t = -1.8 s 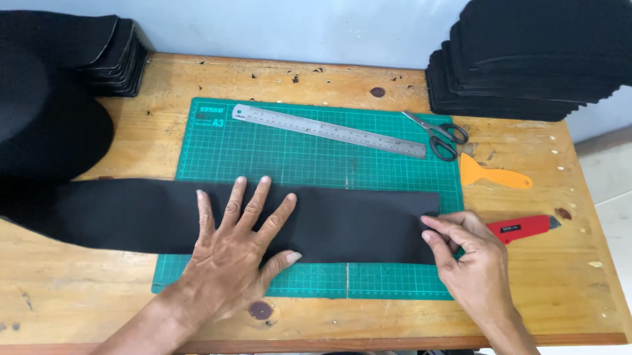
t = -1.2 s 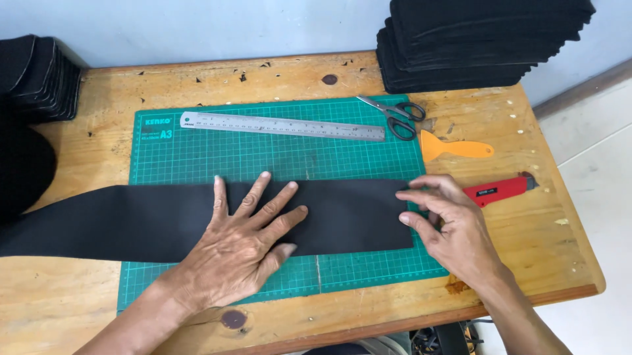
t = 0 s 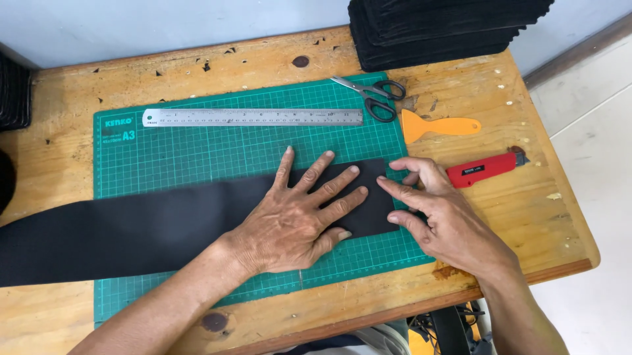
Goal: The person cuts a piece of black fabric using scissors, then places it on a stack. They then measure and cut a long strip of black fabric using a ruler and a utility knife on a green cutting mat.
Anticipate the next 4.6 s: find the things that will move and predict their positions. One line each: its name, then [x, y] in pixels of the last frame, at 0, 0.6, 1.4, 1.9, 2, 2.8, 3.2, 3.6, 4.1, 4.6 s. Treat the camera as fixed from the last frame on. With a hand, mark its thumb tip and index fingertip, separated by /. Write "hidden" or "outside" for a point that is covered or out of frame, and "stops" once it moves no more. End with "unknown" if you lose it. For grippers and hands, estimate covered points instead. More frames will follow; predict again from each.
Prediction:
long black fabric strip: [202, 220] [209, 217] [208, 217] [208, 216] [208, 216] [211, 213] [211, 215] [211, 214] [191, 217] [115, 232]
left hand: [347, 235]/[367, 190] [352, 235]/[372, 190] [353, 234]/[373, 189] [354, 233]/[375, 189] [354, 234]/[374, 189] [366, 232]/[370, 193] [367, 232]/[370, 193] [372, 231]/[387, 179] [310, 226]/[326, 184] [231, 246]/[235, 190]

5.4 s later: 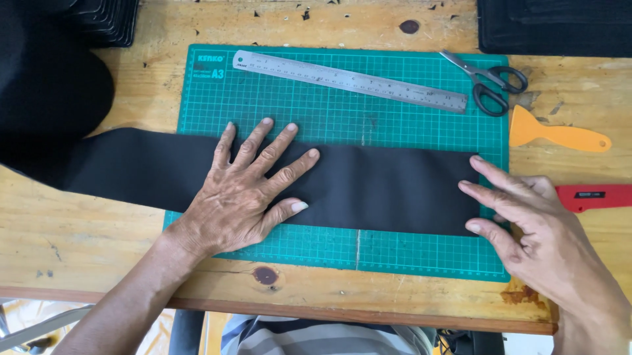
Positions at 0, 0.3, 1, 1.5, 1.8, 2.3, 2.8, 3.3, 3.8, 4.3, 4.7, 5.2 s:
long black fabric strip: [197, 172] [201, 172] [274, 174] [277, 174] [274, 174] [274, 170] [273, 173] [270, 174] [231, 172] [196, 168] [184, 167] [178, 168]
left hand: [303, 209]/[316, 155] [303, 206]/[319, 153] [438, 228]/[475, 185] [445, 237]/[476, 185] [442, 234]/[473, 187] [441, 234]/[478, 183] [439, 234]/[475, 185] [424, 230]/[457, 180] [337, 219]/[361, 169] [293, 218]/[314, 165] [281, 216]/[299, 163] [279, 216]/[293, 162]
right hand: [474, 226]/[460, 186] [470, 225]/[461, 185] [479, 226]/[465, 186] [483, 227]/[476, 178] [484, 227]/[507, 150] [474, 229]/[470, 176] [470, 227]/[472, 177] [470, 227]/[466, 180] [468, 230]/[463, 180] stops

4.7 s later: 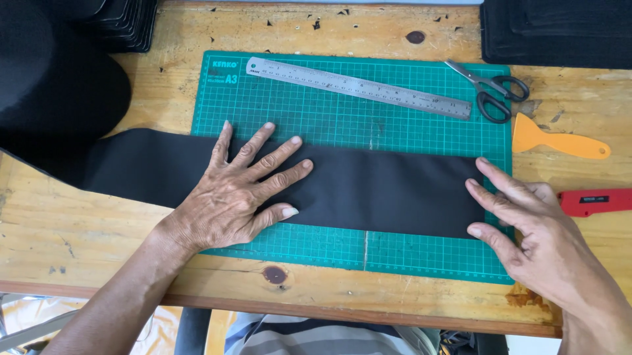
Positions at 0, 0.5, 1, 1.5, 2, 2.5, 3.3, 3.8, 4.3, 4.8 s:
long black fabric strip: [197, 168] [192, 168] [195, 168] [193, 167] [184, 169] [187, 167] stops
steel ruler: [357, 88] [357, 88] [357, 88] [357, 88] [357, 88] [357, 88] [338, 81] [343, 73] [294, 151] [293, 151]
left hand: [293, 215]/[311, 165] [291, 216]/[306, 164] [292, 213]/[309, 164] [292, 213]/[304, 163] [294, 213]/[298, 159] [295, 213]/[299, 158] [286, 207]/[294, 160] [269, 197]/[281, 161] [268, 200]/[283, 165] [266, 196]/[273, 165]
right hand: [474, 231]/[466, 183] [475, 229]/[466, 183] [475, 227]/[467, 184] [476, 228]/[466, 183] [476, 229]/[467, 183] [475, 227]/[464, 184] [418, 103]/[415, 86] [416, 96]/[421, 100] [304, 202]/[302, 186] [297, 208]/[299, 179]

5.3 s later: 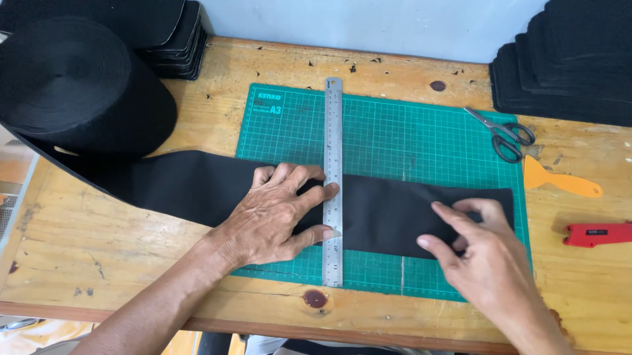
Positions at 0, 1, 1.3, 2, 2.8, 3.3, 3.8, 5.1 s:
steel ruler: [333, 179] [327, 177] [326, 176] [326, 178] [326, 180] [326, 179] [323, 180] [318, 183]
left hand: [333, 234]/[333, 192] [323, 237]/[329, 174] [323, 235]/[328, 172] [322, 235]/[331, 172] [322, 234]/[330, 172] [321, 234]/[330, 170] [322, 246]/[329, 172] [320, 250]/[327, 173]
right hand: [424, 240]/[436, 205] [452, 243]/[467, 211] [452, 242]/[469, 210] [451, 244]/[469, 216] stops

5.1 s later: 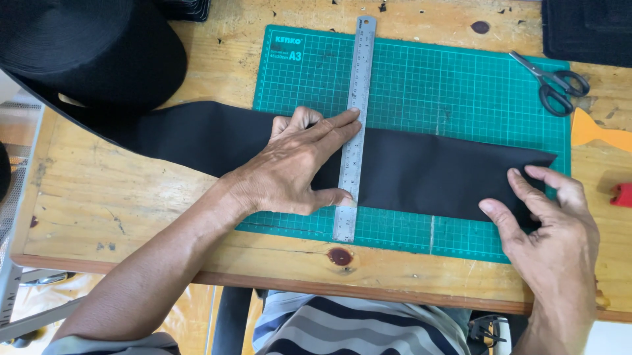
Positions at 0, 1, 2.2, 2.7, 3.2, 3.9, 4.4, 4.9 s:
red utility knife: [623, 195] [623, 195] [623, 195] outside outside [472, 193] [573, 192] [548, 196]
left hand: [349, 205]/[358, 122] [350, 197]/[357, 143] [350, 190]/[357, 147] [351, 181]/[358, 148] [350, 186]/[359, 146] [350, 193]/[349, 156] [349, 191]/[350, 155] [349, 191]/[353, 153]
right hand: [486, 203]/[514, 173] [485, 200]/[507, 172] outside outside outside [488, 178]/[460, 155] [535, 237]/[530, 147] [515, 197]/[513, 172]

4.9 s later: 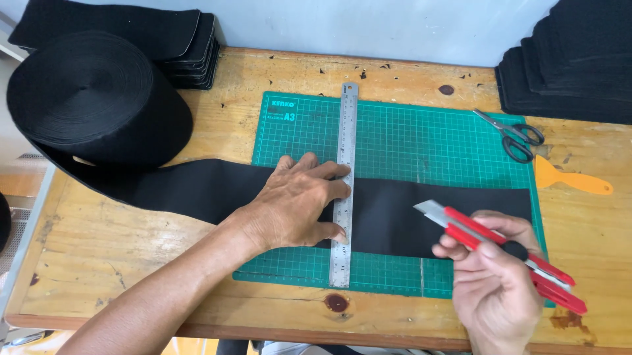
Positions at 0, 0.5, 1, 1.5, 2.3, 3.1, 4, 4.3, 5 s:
red utility knife: [502, 253] [403, 219] [364, 224] [353, 229] [340, 230] [340, 226] [331, 249] [330, 251] [315, 275]
right hand: [486, 245]/[483, 222] [384, 204]/[387, 184] [363, 207]/[362, 188] [359, 208]/[361, 189] [348, 213]/[351, 191] [353, 208]/[353, 187] [345, 230]/[346, 204] [348, 231]/[348, 204] [346, 248]/[345, 224]

